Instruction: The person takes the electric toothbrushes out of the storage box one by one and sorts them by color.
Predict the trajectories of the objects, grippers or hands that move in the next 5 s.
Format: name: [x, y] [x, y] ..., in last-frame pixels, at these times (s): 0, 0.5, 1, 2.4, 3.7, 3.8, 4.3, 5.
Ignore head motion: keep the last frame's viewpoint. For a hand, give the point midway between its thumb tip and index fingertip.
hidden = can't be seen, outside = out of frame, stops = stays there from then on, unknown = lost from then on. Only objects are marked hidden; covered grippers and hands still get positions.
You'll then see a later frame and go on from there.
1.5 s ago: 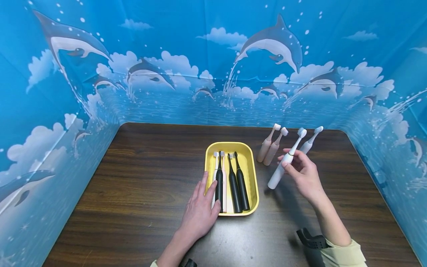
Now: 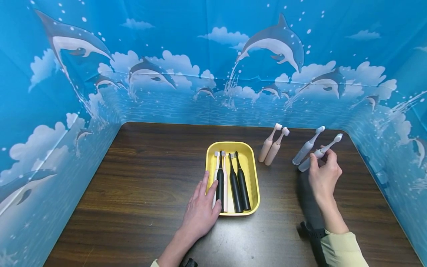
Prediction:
right hand: [313, 151] [310, 149] [309, 149] [317, 143] [231, 165] stops

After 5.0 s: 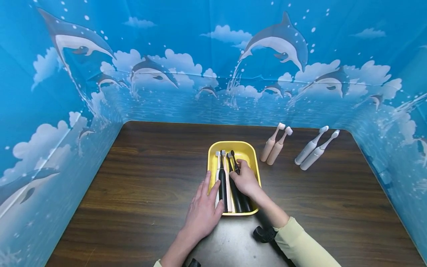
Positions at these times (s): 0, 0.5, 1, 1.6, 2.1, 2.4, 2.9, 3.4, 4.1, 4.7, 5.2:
black electric toothbrush: [240, 185] [234, 178] [235, 180] [249, 176] [275, 170] [282, 168] [290, 171] [287, 178] [285, 181] stops
right hand: [230, 166] [224, 171] [228, 178] [242, 172] [270, 166] [278, 163] [285, 166] [282, 174] [279, 178] [300, 179] [229, 179]

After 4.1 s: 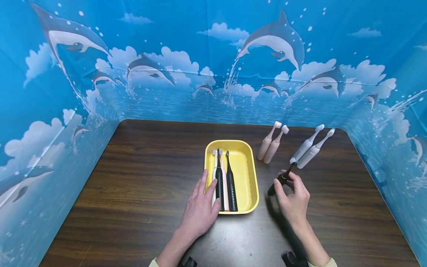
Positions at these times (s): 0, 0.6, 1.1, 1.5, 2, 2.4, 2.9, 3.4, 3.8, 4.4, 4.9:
black electric toothbrush: [231, 184] [231, 184] [231, 184] [232, 181] [230, 185] [231, 185] [230, 178] [228, 175] [230, 173] [232, 174] [236, 171]
right hand: [275, 176] [296, 177] [226, 177] [224, 166] [225, 166] [224, 169] [222, 172] [221, 173] [222, 171] [224, 170] [229, 168]

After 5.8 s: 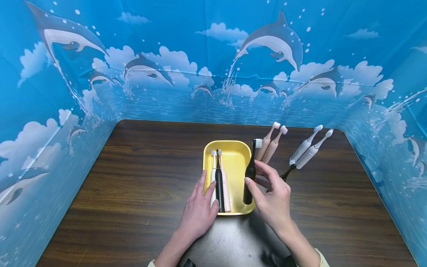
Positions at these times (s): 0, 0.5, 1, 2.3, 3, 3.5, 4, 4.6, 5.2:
black electric toothbrush: [250, 174] [283, 179] [295, 182] [289, 186] stops
pink electric toothbrush: [225, 184] [225, 184] [225, 184] [225, 184] [225, 184] [225, 184] [225, 184] [223, 184] [223, 175]
right hand: [246, 171] [279, 176] [293, 179] [281, 181] [264, 198] [217, 188] [223, 172] [219, 178] [219, 177]

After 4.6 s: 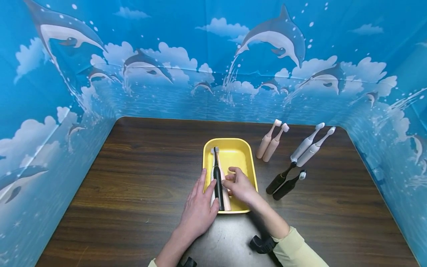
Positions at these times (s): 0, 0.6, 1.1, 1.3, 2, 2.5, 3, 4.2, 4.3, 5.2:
pink electric toothbrush: [224, 184] [224, 175] [236, 168] [244, 167] [295, 174] [326, 180] [332, 170] [301, 159] [297, 158] [284, 154]
right hand: [220, 176] [219, 175] [230, 171] [237, 172] [282, 177] [311, 181] [321, 172] [295, 162] [292, 161] [279, 156]

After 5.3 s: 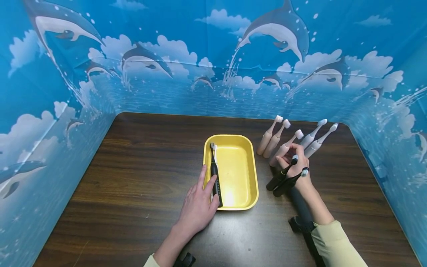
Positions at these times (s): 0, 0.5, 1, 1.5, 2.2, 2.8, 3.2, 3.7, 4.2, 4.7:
black electric toothbrush: [216, 177] [216, 177] [216, 177] [216, 177] [216, 177] [216, 177] [234, 178] [235, 174] [229, 177] [227, 174]
right hand: [278, 153] [275, 150] [273, 148] [273, 148] [284, 148] [329, 172] [228, 164] [227, 166] [224, 178] [220, 169]

